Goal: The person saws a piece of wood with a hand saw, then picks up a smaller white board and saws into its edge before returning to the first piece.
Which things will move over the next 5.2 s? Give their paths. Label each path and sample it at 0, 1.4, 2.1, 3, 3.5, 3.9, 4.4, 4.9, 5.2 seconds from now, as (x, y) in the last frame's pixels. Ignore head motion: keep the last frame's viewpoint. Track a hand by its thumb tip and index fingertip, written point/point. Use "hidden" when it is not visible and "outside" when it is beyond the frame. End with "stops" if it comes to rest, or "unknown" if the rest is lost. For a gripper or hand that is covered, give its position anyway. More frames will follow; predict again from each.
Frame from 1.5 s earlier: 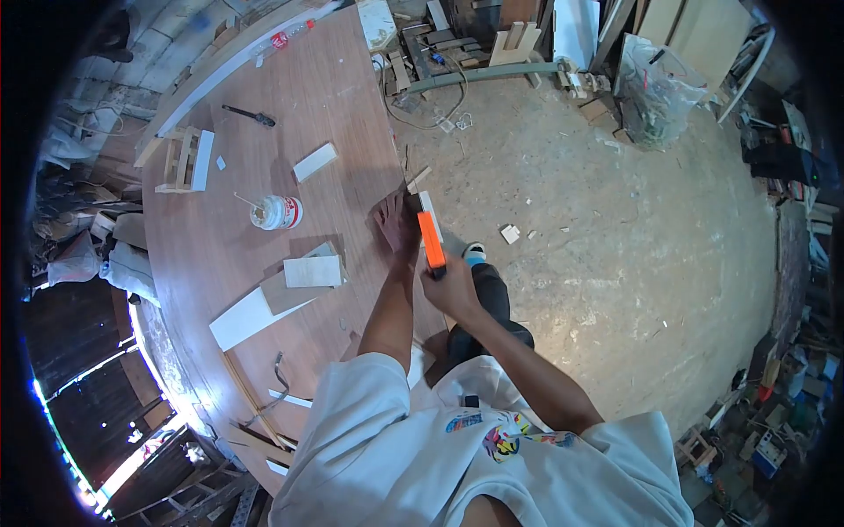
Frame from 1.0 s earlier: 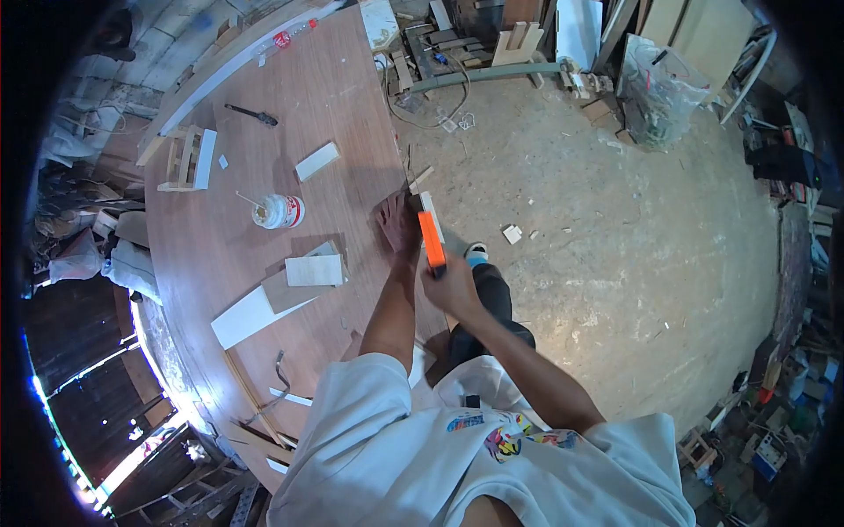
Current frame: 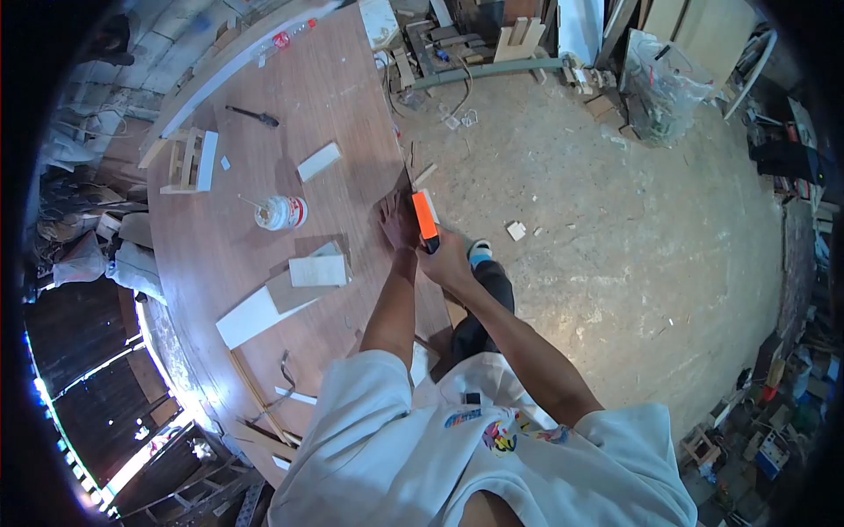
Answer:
hand saw with orange and black handle: (422, 209) (452, 276) (430, 211) (457, 294) (453, 283) (441, 198) (436, 191) (419, 195) (442, 268)
small white wooden board: (431, 208) (431, 217) (430, 197) (432, 217) (430, 214) (433, 221) (436, 229) (433, 223) (432, 219)
right hand: (423, 250)/(428, 246) (450, 334)/(457, 330) (428, 252)/(434, 249) (451, 347)/(458, 343) (452, 342)/(458, 338) (436, 230)/(442, 230) (414, 159)/(420, 166) (416, 220)/(417, 208) (442, 327)/(444, 309)

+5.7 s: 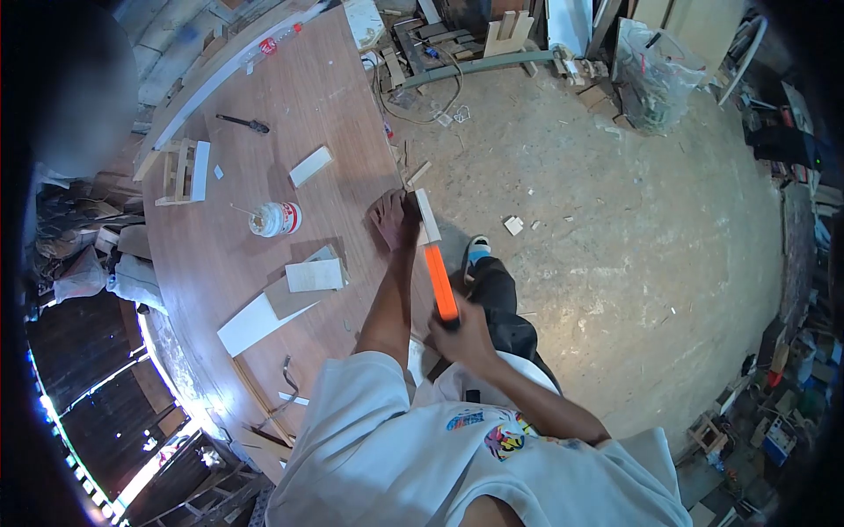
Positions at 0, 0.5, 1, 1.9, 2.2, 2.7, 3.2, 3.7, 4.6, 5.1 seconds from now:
hand saw with orange and black handle: (435, 261) (436, 254) (431, 242) (424, 201) (433, 250) (424, 233) (418, 221) (435, 202) (425, 200) (429, 210)
right hand: (433, 320)/(439, 313) (434, 309)/(441, 302) (431, 294)/(437, 288) (419, 231)/(422, 225) (432, 305)/(433, 285) (425, 281)/(427, 271) (422, 266)/(425, 258) (429, 230)/(431, 225) (425, 233)/(427, 228) (434, 242)/(435, 239)

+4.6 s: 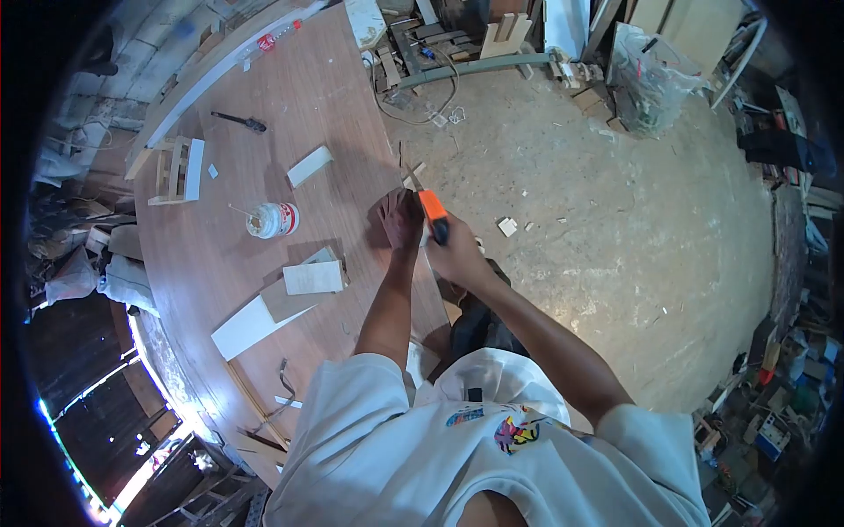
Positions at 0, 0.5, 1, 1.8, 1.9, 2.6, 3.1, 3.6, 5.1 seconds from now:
hand saw with orange and black handle: (430, 203) (436, 213) (449, 205) (415, 172) (412, 172) (429, 180) (425, 182) (436, 186) (436, 269)
right hand: (430, 236)/(432, 230) (441, 245)/(442, 242) (450, 212)/(451, 211) (405, 190)/(407, 194) (402, 190)/(405, 191) (421, 193)/(420, 195) (416, 194)/(418, 195) (424, 199)/(426, 195) (443, 341)/(445, 337)

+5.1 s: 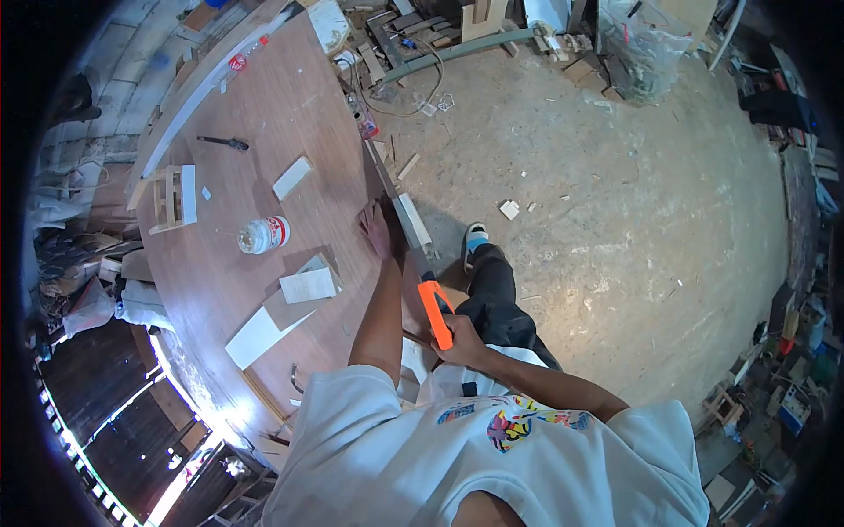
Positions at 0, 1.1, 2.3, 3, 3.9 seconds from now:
hand saw with orange and black handle: (422, 267) (533, 224) (443, 234) (418, 271) (363, 166)
small white wooden board: (411, 221) (406, 223) (406, 223) (410, 223) (415, 245)
left hand: (386, 207)/(380, 200) (386, 207)/(384, 198) (388, 205)/(386, 199) (388, 204)/(383, 198) (405, 217)/(388, 202)
right hand: (434, 339)/(436, 335) (537, 277)/(540, 279) (455, 294)/(455, 277) (432, 346)/(432, 321) (350, 195)/(355, 186)

